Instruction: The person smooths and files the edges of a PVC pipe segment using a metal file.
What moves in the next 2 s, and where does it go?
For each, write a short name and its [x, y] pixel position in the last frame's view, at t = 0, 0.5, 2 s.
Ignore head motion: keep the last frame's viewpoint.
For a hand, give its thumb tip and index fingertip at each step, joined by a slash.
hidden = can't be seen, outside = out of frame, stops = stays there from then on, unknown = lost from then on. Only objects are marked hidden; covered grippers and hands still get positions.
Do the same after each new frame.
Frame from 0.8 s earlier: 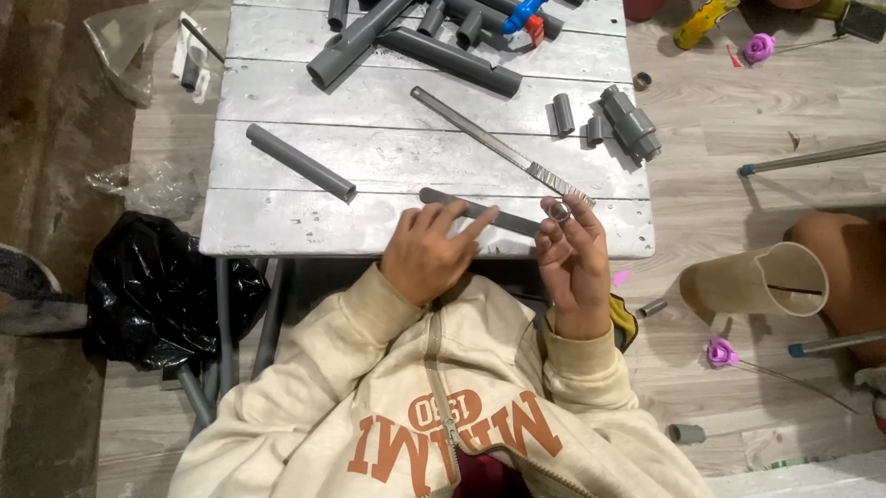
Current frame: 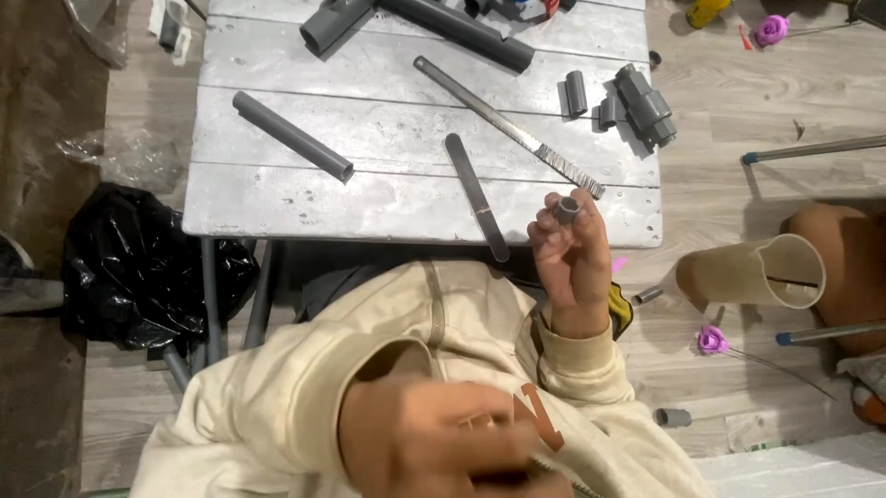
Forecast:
left hand: [495, 441]/[528, 459] [530, 487]/[504, 493] [449, 224]/[460, 195]
right hand: [580, 213]/[573, 203] [586, 215]/[567, 214] [480, 199]/[473, 179]

